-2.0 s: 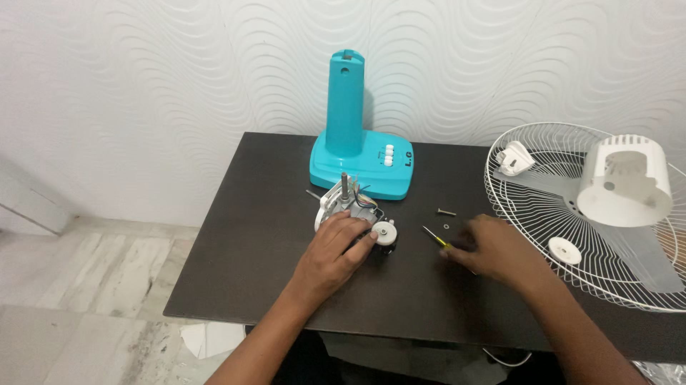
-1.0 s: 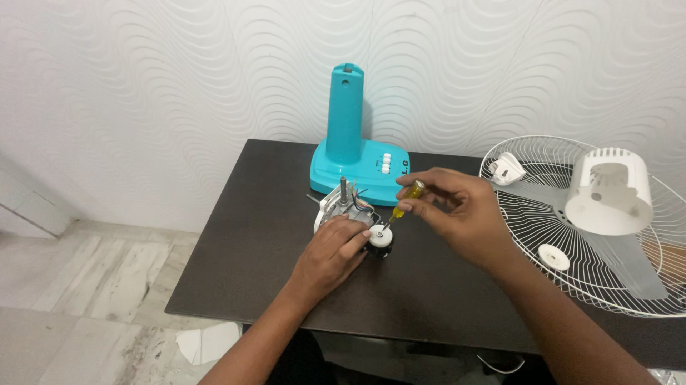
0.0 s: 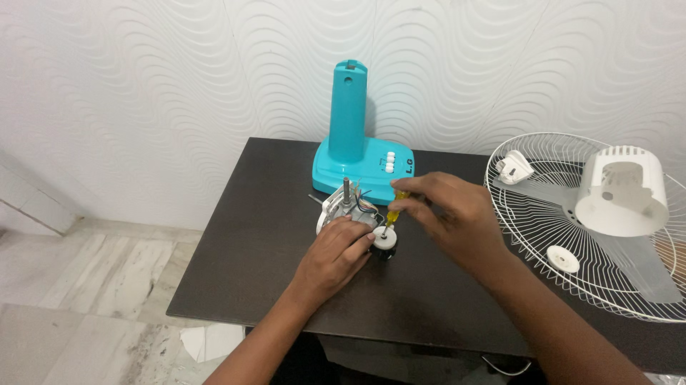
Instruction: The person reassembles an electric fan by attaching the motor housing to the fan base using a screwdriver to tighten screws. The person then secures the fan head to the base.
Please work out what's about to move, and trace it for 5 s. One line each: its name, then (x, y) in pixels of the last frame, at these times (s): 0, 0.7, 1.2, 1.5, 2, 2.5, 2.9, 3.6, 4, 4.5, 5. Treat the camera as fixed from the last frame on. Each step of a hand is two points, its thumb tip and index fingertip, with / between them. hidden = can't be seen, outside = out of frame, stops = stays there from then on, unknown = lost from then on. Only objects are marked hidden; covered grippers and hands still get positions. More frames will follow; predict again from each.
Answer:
left hand: (373, 251)/(372, 236) (372, 253)/(373, 236) (371, 252)/(373, 236) (372, 253)/(374, 236) (371, 252)/(373, 236) (368, 254)/(387, 238) (368, 251)/(377, 234) (369, 251)/(377, 235) (370, 251)/(377, 236) (367, 255)/(373, 242) (366, 257)/(375, 244)
right hand: (394, 207)/(396, 184) (393, 201)/(390, 185) (393, 201)/(391, 179) (394, 200)/(384, 182) (393, 201)/(387, 184) (386, 201)/(384, 185) (387, 204)/(383, 187) (394, 202)/(383, 190) (386, 208)/(375, 191) (385, 207)/(373, 188) (384, 213)/(372, 194)

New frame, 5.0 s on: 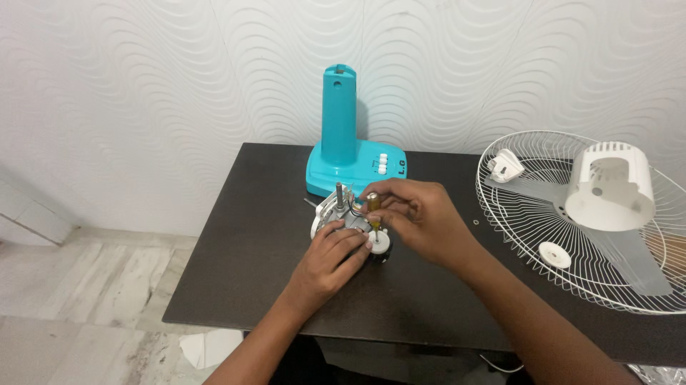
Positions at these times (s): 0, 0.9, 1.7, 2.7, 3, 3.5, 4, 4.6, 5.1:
yellow screwdriver: (374, 214) (371, 210) (381, 213) (385, 207) (400, 189) (397, 196) (392, 201) stops
right hand: (377, 215)/(365, 196) (367, 224)/(360, 204) (374, 231)/(376, 218) (370, 224)/(385, 164) (389, 200)/(397, 154) (393, 203)/(402, 166) (382, 208)/(392, 177) stops

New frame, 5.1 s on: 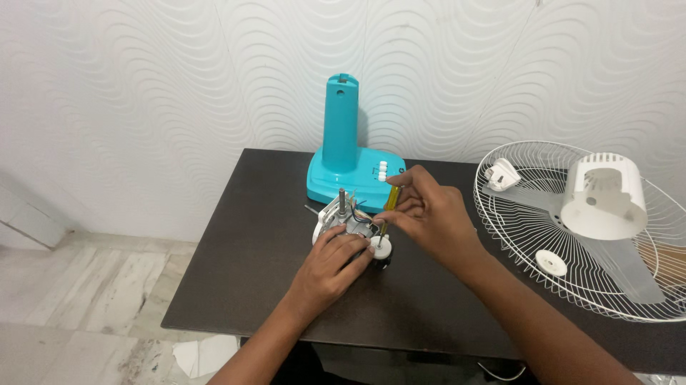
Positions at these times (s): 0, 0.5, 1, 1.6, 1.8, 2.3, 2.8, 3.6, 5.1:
yellow screwdriver: (390, 206) (380, 224) (382, 220) (384, 216) (386, 216) (454, 247) (455, 265) stops
fan motor with white front plate: (348, 224) (346, 224) (345, 224) (347, 224) (346, 223) (348, 225) (351, 225) (371, 241) (366, 234)
left hand: (362, 265)/(370, 252) (362, 264)/(370, 251) (363, 263)/(371, 250) (362, 264)/(370, 251) (361, 264)/(370, 249) (365, 261)/(374, 249) (362, 261)/(368, 249) (373, 267)/(392, 235) (328, 237)/(327, 213)
right hand: (378, 213)/(389, 183) (383, 221)/(378, 216) (378, 213)/(381, 202) (373, 204)/(387, 197) (378, 202)/(392, 199) (454, 260)/(463, 253) (456, 278)/(458, 265) (455, 275)/(456, 262) (616, 207)/(642, 186)

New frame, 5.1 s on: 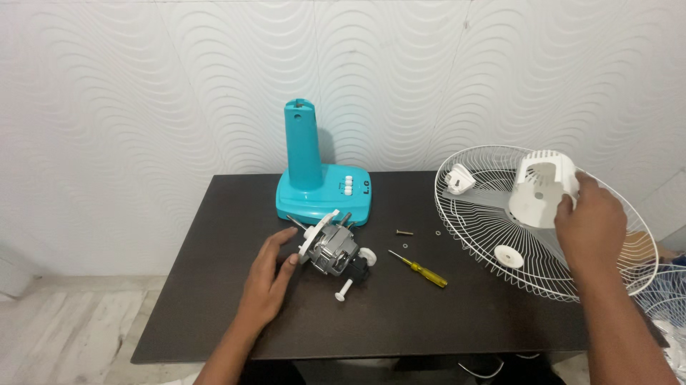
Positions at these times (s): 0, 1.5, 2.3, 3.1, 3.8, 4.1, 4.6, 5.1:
fan motor with white front plate: (333, 248) (333, 247) (338, 253) (356, 244) (379, 236) (383, 237) (381, 240) (384, 244)
white plastic motor housing: (542, 189) (223, 235) (222, 258) (203, 282) (203, 282) (203, 282) (246, 272) (248, 270)
left hand: (296, 254)/(294, 232) (227, 252)/(182, 239) (224, 280)/(175, 264) (293, 303)/(279, 287) (332, 316)/(323, 292) (315, 322)/(292, 310) (283, 302)/(250, 256) (376, 303)/(343, 254)
right hand: (563, 200)/(582, 179) (341, 265)/(356, 231) (323, 277)/(351, 237) (351, 243)/(371, 228) (387, 216)/(375, 231) (397, 216)/(377, 229) (394, 221)/(374, 229) (393, 237)/(379, 240)

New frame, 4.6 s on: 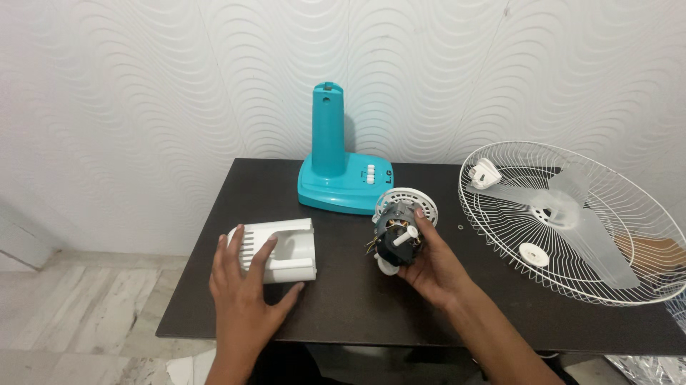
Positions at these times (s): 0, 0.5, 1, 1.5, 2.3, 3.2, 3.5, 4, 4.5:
fan motor with white front plate: (402, 230) (405, 234) (386, 227) (413, 254) (426, 253) (429, 249) (429, 253) (434, 249) (426, 246)
left hand: (301, 286)/(272, 238) (397, 293)/(367, 241) (386, 261)/(364, 221) (386, 276)/(389, 240) (406, 265)/(395, 233) (391, 256)/(390, 231) (391, 267)/(394, 236) (372, 263)/(356, 210) (274, 297)/(239, 218)
right hand: (418, 212)/(394, 220) (416, 227)/(400, 231) (410, 256)/(411, 241) (441, 286)/(443, 204) (449, 270)/(433, 219) (453, 277)/(440, 209) (452, 286)/(440, 208) (462, 283)/(447, 205) (455, 280)/(444, 204)

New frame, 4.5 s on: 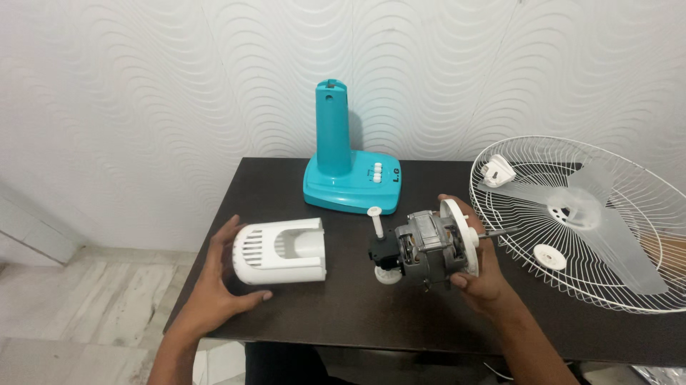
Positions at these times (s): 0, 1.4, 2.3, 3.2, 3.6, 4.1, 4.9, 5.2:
fan motor with white front plate: (427, 245) (430, 237) (412, 261) (409, 267) (401, 267) (400, 261) (387, 242) (384, 241)
white plastic motor housing: (279, 251) (322, 257) (329, 269) (342, 274) (346, 275) (356, 276) (347, 265) (347, 265)
left hand: (273, 296)/(238, 217) (305, 300)/(303, 232) (314, 313)/(311, 238) (329, 317)/(328, 238) (354, 320)/(347, 235) (375, 319)/(362, 238) (373, 300)/(355, 225) (375, 297)/(356, 221)
right hand: (455, 280)/(446, 200) (444, 281)/(454, 186) (434, 306)/(426, 205) (417, 318)/(404, 216) (407, 315)/(391, 218) (403, 313)/(386, 215) (383, 295)/(370, 222) (378, 290)/(367, 222)

